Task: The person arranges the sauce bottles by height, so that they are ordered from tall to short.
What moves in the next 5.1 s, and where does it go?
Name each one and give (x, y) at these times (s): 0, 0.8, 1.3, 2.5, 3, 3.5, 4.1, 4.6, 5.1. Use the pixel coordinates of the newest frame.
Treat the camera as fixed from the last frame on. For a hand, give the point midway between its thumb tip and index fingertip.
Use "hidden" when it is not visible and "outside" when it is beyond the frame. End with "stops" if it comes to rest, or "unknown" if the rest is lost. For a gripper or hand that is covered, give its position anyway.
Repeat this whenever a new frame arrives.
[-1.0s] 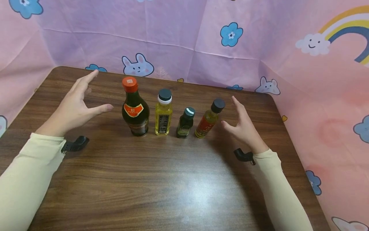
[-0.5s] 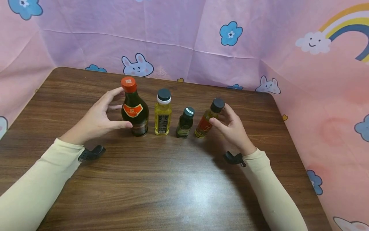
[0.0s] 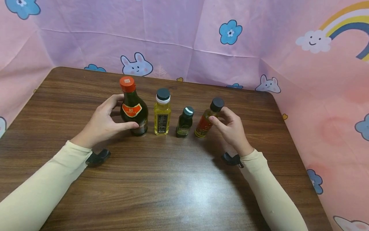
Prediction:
large dark bottle with red cap: (133, 110) (134, 109) (134, 108) (136, 81) stops
left hand: (128, 111) (128, 110) (130, 109) (133, 80) (132, 80) (130, 81) (131, 81) (124, 79) (136, 102)

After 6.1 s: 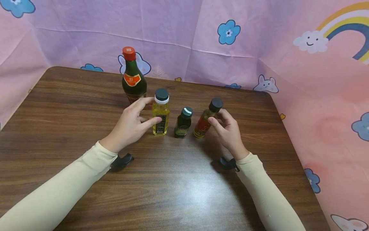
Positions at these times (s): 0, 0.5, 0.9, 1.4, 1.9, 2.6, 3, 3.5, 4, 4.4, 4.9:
yellow oil bottle with black label: (161, 116) (161, 116) (161, 114) (163, 95) stops
slim oil bottle with red label: (207, 119) (207, 119) (207, 119) (207, 119) (207, 119) (207, 119) (207, 119) (214, 104) (194, 96) (187, 97) (185, 96)
left hand: (153, 109) (153, 109) (153, 107) (156, 86) stops
right hand: (203, 115) (203, 115) (203, 115) (203, 115) (204, 115) (204, 115) (204, 115) (210, 98) (189, 91) (182, 91) (180, 89)

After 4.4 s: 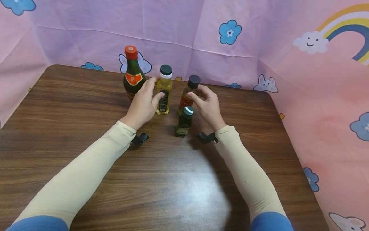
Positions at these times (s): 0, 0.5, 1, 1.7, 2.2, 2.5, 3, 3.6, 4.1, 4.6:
small dark green bottle: (184, 123) (184, 123) (184, 123) (184, 123) (185, 122) (185, 122) (185, 122) (187, 121) (207, 108) (207, 103)
right hand: (184, 90) (182, 89) (182, 88) (191, 108) (180, 119) (180, 120) (180, 121) (182, 118) (203, 104) (203, 99)

